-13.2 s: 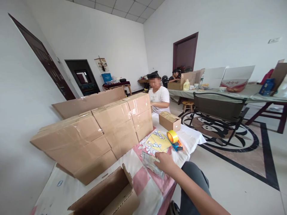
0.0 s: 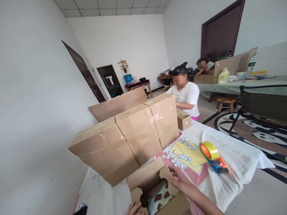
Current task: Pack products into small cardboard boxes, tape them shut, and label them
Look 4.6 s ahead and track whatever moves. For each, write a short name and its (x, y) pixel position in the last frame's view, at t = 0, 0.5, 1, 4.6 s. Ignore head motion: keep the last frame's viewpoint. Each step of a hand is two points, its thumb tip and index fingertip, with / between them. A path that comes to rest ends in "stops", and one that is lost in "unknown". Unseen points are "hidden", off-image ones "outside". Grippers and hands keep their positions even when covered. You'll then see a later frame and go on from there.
small cardboard box: (157, 192) (155, 193) (154, 193) (153, 187)
tape dispenser with yellow roll: (213, 156) (213, 156) (213, 156) (207, 158)
right hand: (170, 179)/(167, 169) (172, 179)/(166, 165) (171, 168)/(166, 158) (211, 160)/(215, 160)

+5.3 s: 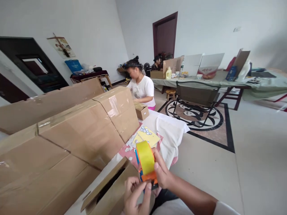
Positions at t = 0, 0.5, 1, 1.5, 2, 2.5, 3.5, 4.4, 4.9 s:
tape dispenser with yellow roll: (146, 164) (156, 159) (171, 149) (159, 141) stops
strip of clear tape: hidden hidden (99, 193) (111, 198) (110, 203) (115, 191) (119, 182) (117, 186) (117, 186)
left hand: (147, 184)/(150, 182) (148, 188)/(149, 190) (100, 185)/(100, 187) (105, 190)/(105, 188) (105, 203)/(104, 199) (108, 194)/(106, 191) (117, 184)/(117, 182) (120, 184)/(118, 183) (122, 185)/(116, 185)
right hand: (153, 166)/(146, 162) (170, 141)/(156, 152) (170, 135)/(166, 139) (163, 135)/(165, 135) (125, 184)/(117, 169) (122, 183)/(117, 170) (125, 181)/(116, 168) (123, 183)/(115, 175) (122, 182)/(115, 175)

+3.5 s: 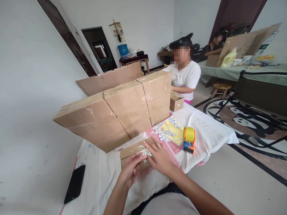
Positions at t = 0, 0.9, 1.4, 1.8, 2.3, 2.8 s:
left hand: (144, 155)/(143, 153) (146, 156)/(144, 154) (147, 158)/(141, 155) (144, 159)/(137, 155) (145, 162)/(137, 156) (146, 164)/(136, 158)

